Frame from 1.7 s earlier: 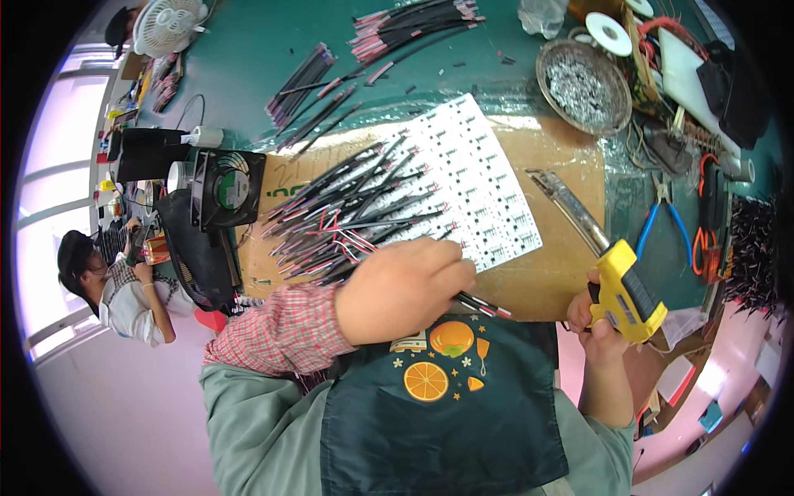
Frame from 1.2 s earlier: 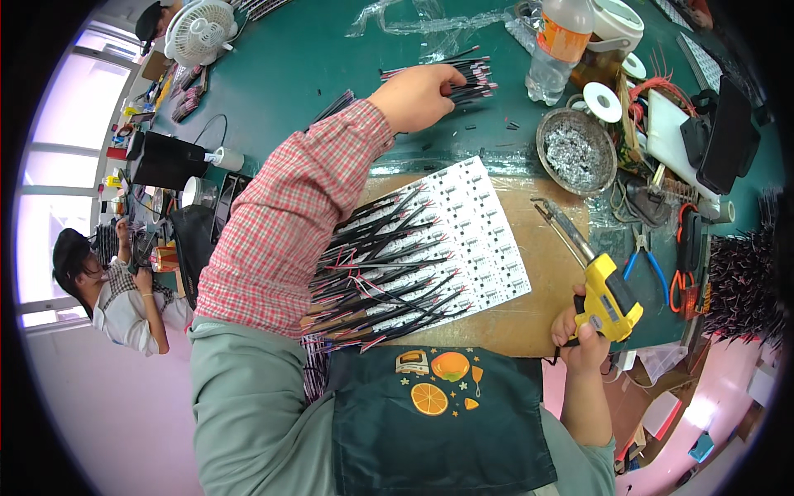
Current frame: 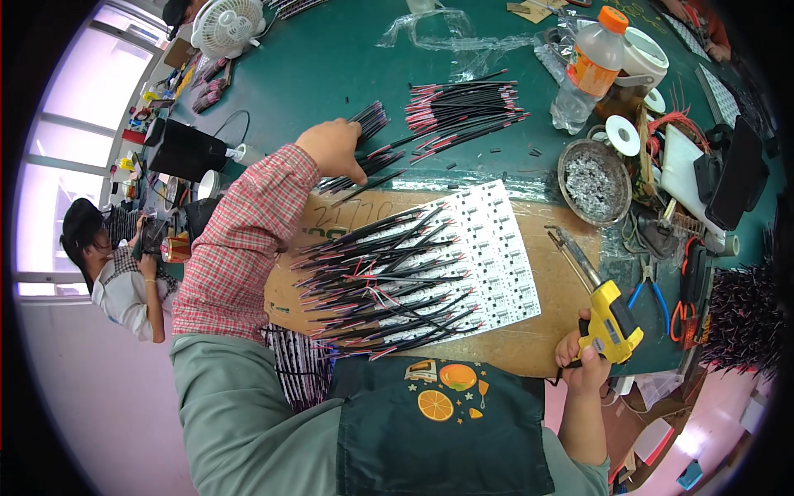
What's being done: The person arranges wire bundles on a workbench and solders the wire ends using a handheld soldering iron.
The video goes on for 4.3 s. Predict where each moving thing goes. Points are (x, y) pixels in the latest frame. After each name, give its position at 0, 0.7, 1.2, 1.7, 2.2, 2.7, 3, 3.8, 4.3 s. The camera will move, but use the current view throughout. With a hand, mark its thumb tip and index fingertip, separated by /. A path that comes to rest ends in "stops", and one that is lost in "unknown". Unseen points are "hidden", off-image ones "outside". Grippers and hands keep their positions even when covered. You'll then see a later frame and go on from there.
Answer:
yellow soldering gun: (604, 308) (608, 306) (606, 311) (607, 330) (611, 324) (610, 314) (602, 302) (524, 220) (510, 219)
bunch of purple-tipped black wires: (367, 167) (367, 167) (376, 162) (372, 157) (320, 129) (339, 128) (389, 147) (418, 194) (425, 197)
left hand: (360, 172)/(352, 144) (399, 133)/(391, 129) (363, 177)/(362, 150) (362, 184)/(366, 171) (358, 147)/(358, 140) (370, 163)/(363, 164) (422, 169)/(417, 157) (440, 189)/(433, 182) (442, 189)/(435, 183)
right hand: (586, 348)/(581, 311) (590, 348)/(586, 310) (588, 352)/(583, 315) (587, 370)/(585, 330) (591, 362)/(589, 325) (588, 353)/(585, 315) (583, 339)/(579, 305) (516, 255)/(512, 234) (504, 251)/(501, 236)

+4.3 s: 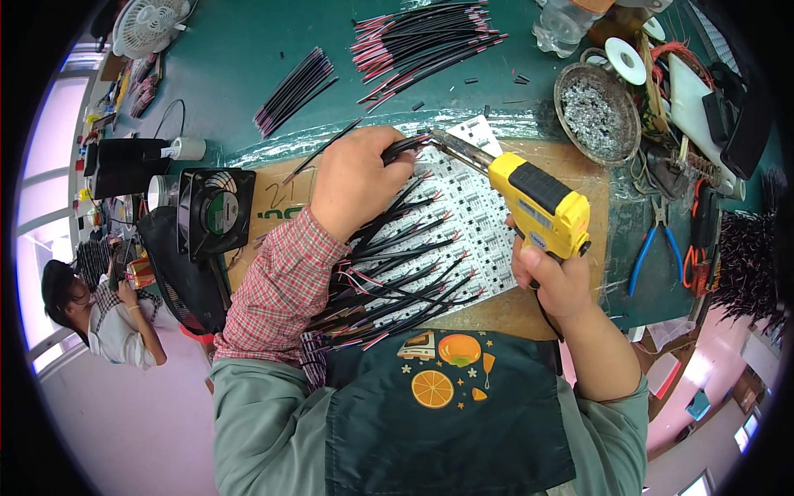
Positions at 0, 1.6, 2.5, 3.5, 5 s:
yellow soldering gun: (527, 196) (529, 208) (578, 235) (554, 236) (551, 241)
bunch of purple-tipped black wires: (392, 151) (397, 152) (383, 115) (432, 173) (434, 173)
left hand: (408, 156)/(397, 147) (412, 162)/(401, 149) (404, 125)/(395, 112) (446, 186)/(434, 173) (445, 189)/(437, 181)
right hand: (525, 255)/(513, 220) (521, 268)/(514, 241) (568, 298)/(553, 245) (547, 293)/(542, 247) (544, 298)/(538, 269)

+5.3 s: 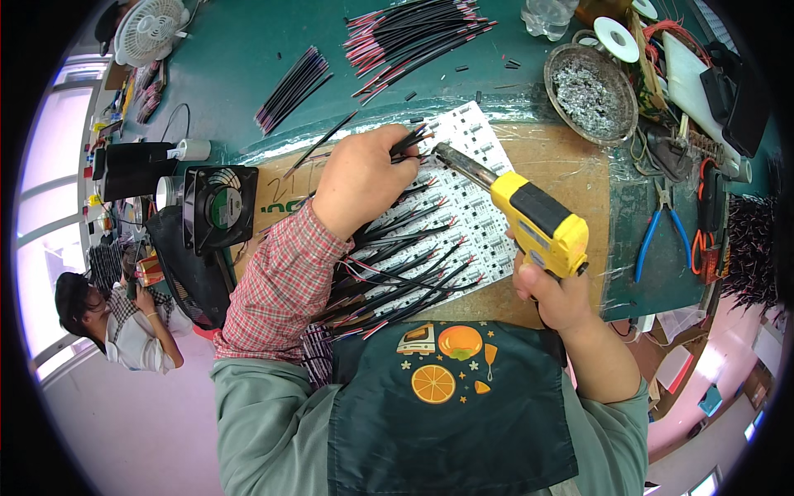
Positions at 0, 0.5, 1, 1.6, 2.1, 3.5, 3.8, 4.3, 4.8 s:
yellow soldering gun: (526, 210) (558, 223) (555, 237) (540, 234) (546, 236) (568, 258) (575, 268) (571, 269) (566, 264)
bunch of purple-tipped black wires: (398, 146) (400, 139) (410, 172) (422, 174) (424, 176) (426, 177) (431, 196) (444, 204) (448, 196)
left hand: (413, 160)/(407, 153) (416, 150)/(401, 140) (429, 177)/(422, 159) (437, 183)/(423, 172) (438, 185)/(424, 172) (449, 185)/(438, 176) (450, 198)/(450, 173) (458, 213)/(448, 194) (462, 211)/(452, 196)
right hand: (517, 270)/(514, 239) (544, 284)/(535, 234) (545, 295)/(538, 246) (530, 292)/(528, 268) (537, 292)/(532, 249) (552, 315)/(547, 264) (558, 324)/(553, 272) (555, 323)/(553, 292) (550, 319)/(552, 299)

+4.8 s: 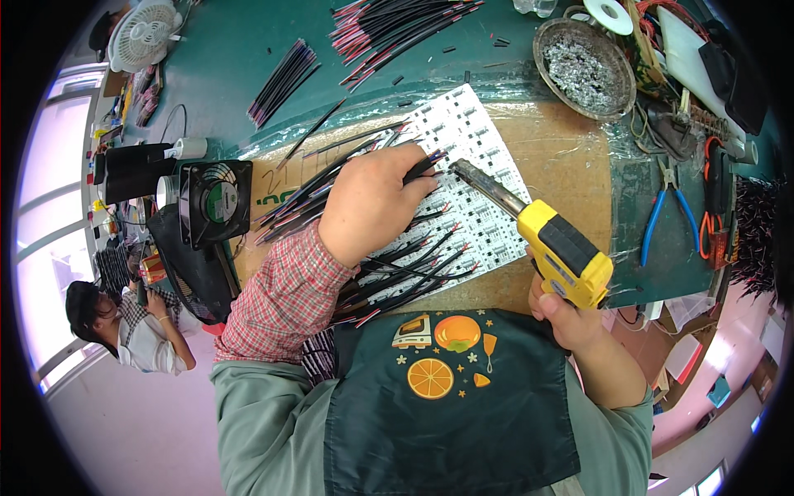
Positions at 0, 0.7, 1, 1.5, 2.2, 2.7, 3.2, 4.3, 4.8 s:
yellow soldering gun: (552, 241) (541, 240) (541, 249) (541, 255) (563, 283) (550, 271) (552, 272) (569, 289) (573, 299)
bunch of purple-tipped black wires: (416, 170) (414, 172) (411, 173) (411, 182) (408, 189) (431, 207) (431, 205) (433, 208) (443, 249)
left hand: (431, 185)/(421, 170) (427, 186)/(414, 177) (423, 190)/(413, 180) (421, 197)/(412, 187) (414, 204)/(415, 188) (438, 216)/(429, 207) (437, 216)/(428, 207) (449, 224)/(439, 210) (447, 248)/(451, 232)
right hand: (535, 302)/(537, 279) (525, 300)/(527, 276) (525, 307)/(527, 284) (524, 313)/(525, 284) (543, 343)/(544, 312) (534, 326)/(534, 278) (531, 325)/(534, 302) (546, 338)/(546, 320) (549, 352)/(551, 299)

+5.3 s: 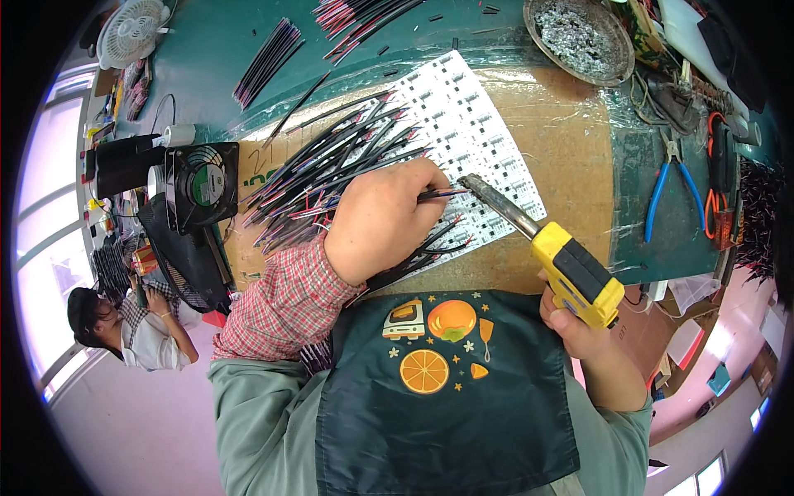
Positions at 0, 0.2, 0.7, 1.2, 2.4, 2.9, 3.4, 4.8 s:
yellow soldering gun: (564, 260) (563, 262) (562, 265) (566, 271) (598, 285) (581, 291) (573, 291) (589, 308)
bunch of purple-tipped black wires: (431, 195) (431, 196) (433, 199) (434, 200) (473, 225) (459, 230) (455, 231) (461, 242)
left hand: (440, 199)/(435, 192) (441, 198)/(436, 190) (437, 201)/(435, 194) (442, 205)/(437, 197) (459, 231)/(472, 212) (465, 233)/(464, 220) (461, 233)/(459, 222) (471, 248)/(467, 234)
right hand: (547, 319)/(545, 269) (543, 316)/(544, 290) (543, 320)/(546, 297) (546, 326)/(550, 299) (577, 343)/(570, 279) (562, 336)/(565, 319) (552, 340)/(557, 322) (566, 355)/(569, 331)

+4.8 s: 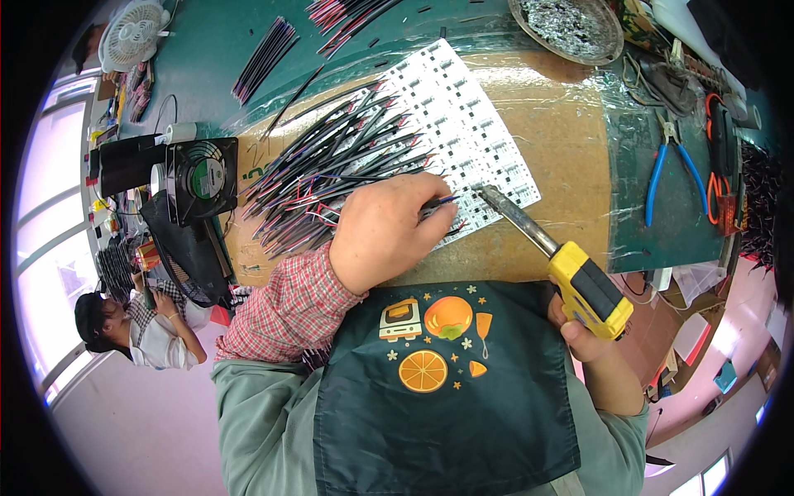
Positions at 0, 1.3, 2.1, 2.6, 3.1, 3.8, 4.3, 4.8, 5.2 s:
yellow soldering gun: (578, 278) (572, 297) (575, 304) (591, 301) (672, 220) (723, 145) (727, 150) (719, 156) (726, 156)
left hand: (442, 210)/(439, 197) (459, 238)/(458, 235) (461, 241)/(460, 236) (462, 239)/(461, 235) (333, 127)/(331, 97) outside unknown
right hand: (555, 329)/(558, 304) (553, 343)/(559, 327) (556, 349)/(563, 336) (560, 345)/(566, 331) (642, 306)/(618, 209) (731, 229)/(677, 147) (734, 226)/(685, 151) (719, 231)/(680, 157) (729, 227)/(682, 154)

